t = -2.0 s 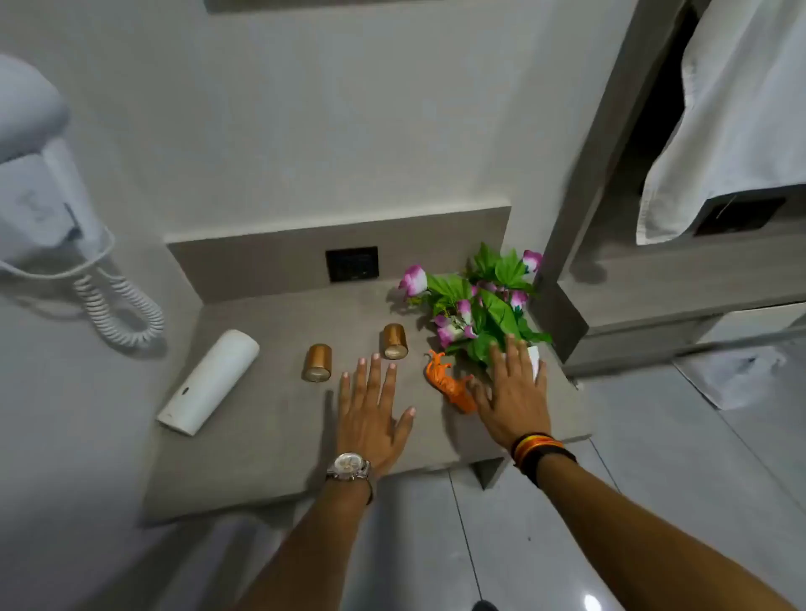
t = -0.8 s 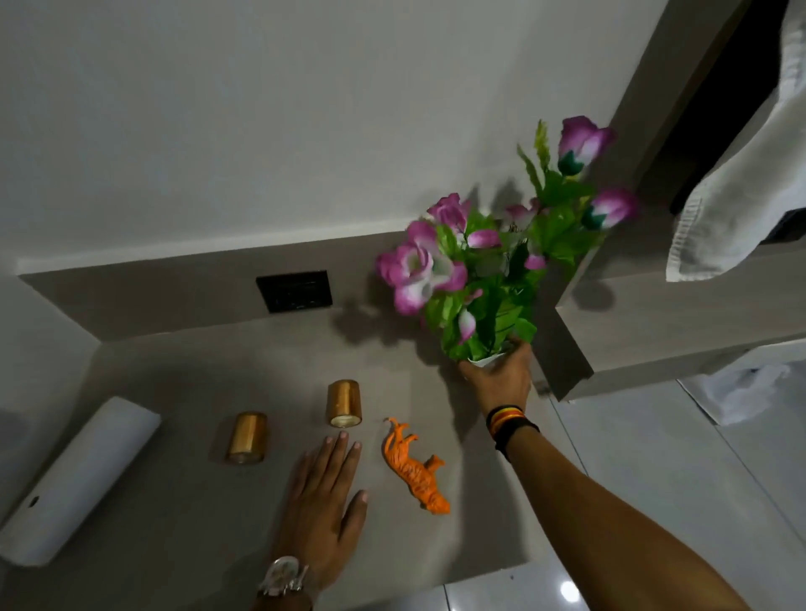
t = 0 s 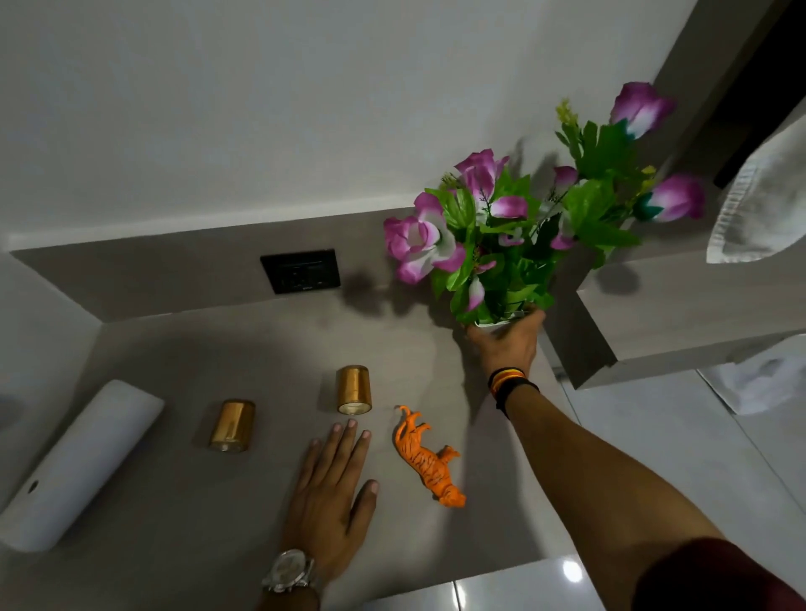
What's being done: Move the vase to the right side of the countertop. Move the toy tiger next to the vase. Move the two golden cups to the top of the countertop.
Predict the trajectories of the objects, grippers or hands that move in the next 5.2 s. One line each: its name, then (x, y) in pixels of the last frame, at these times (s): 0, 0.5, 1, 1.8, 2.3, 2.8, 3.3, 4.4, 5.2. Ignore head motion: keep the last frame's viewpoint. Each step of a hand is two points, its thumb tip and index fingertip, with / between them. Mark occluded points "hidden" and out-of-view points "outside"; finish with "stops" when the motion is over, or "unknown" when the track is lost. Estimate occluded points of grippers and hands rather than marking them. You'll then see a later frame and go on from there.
orange toy tiger: (427, 461) (427, 461) (423, 460) (427, 329) stops
golden candle cup: (354, 389) (354, 389) (354, 389) (354, 389) (354, 389) (354, 389) (350, 386) (356, 310) (353, 313)
left hand: (371, 481)/(365, 431) (371, 482)/(365, 432) (363, 481)/(360, 433) (315, 483)/(316, 437) (317, 483)/(318, 437) (316, 482)/(316, 437) (306, 490)/(305, 444) (273, 499)/(273, 448) (268, 468)/(222, 455)
right hand: (464, 317)/(517, 303) (466, 321)/(526, 297) (405, 505)/(433, 459) (439, 337)/(436, 338) (427, 348)/(442, 357) (426, 348)/(454, 347) (317, 405)/(368, 385) (335, 322)/(362, 304) (312, 468)/(332, 421)

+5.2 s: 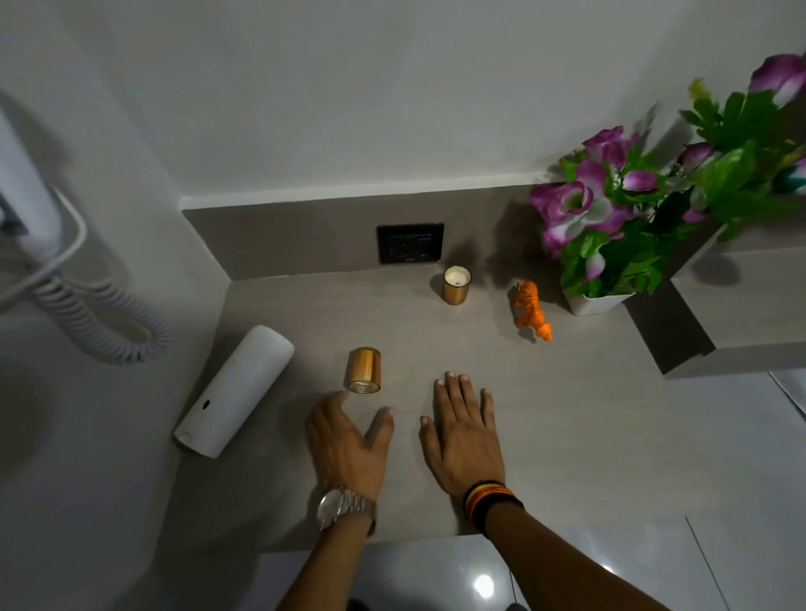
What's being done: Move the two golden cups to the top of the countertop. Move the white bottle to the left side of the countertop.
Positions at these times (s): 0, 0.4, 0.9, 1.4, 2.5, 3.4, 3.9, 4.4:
golden candle cup: (364, 369) (364, 344) (367, 284) stops
white bottle-shaped dispenser: (236, 391) (236, 391) (236, 391) (236, 391) (261, 291) (236, 274) (225, 262) (222, 257)
left hand: (390, 413)/(349, 397) (377, 347)/(368, 356) (379, 291)/(363, 283) (345, 366)/(306, 327) (276, 272)/(204, 266) (282, 299)/(232, 292) (275, 289)/(227, 296) (271, 286)/(227, 295)
right hand: (428, 416)/(441, 379) (428, 415)/(441, 378) (426, 413)/(440, 378) (427, 416)/(442, 379) (413, 407)/(428, 373) stops

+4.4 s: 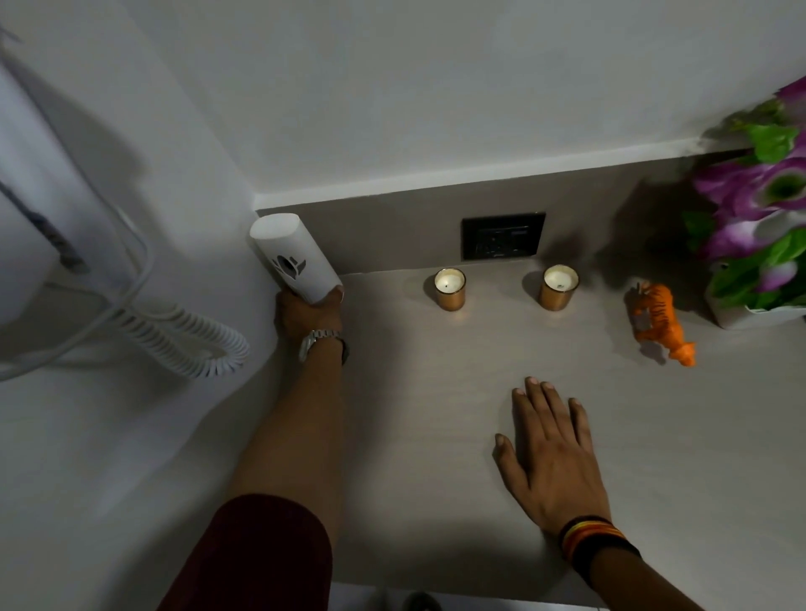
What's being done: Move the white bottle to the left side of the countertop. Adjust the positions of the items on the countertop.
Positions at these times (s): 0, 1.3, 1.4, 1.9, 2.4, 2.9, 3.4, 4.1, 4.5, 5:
orange toy tiger: (662, 322) (662, 322) (662, 322) (662, 322) (662, 322) (662, 322) (662, 322) (664, 321) (664, 301) (659, 302)
golden candle cup: (558, 287) (558, 287) (558, 287) (558, 287) (558, 287) (558, 287) (555, 271) stops
left hand: (345, 287)/(301, 296) (430, 414)/(409, 377) (429, 413)/(408, 376) (431, 413)/(410, 376) (429, 412)/(410, 375) (430, 414)/(409, 378) (429, 414)/(410, 377) (438, 418)/(417, 382) (468, 413)/(449, 374) (467, 413)/(449, 374)
right hand: (502, 435)/(520, 392) (486, 362)/(514, 332) (462, 328)/(498, 297) (441, 295)/(465, 275) (450, 300)/(470, 278) (546, 321)/(593, 296) (543, 288)/(566, 273) (664, 342)/(709, 333) (682, 285)/(674, 336) (684, 322)/(702, 329)

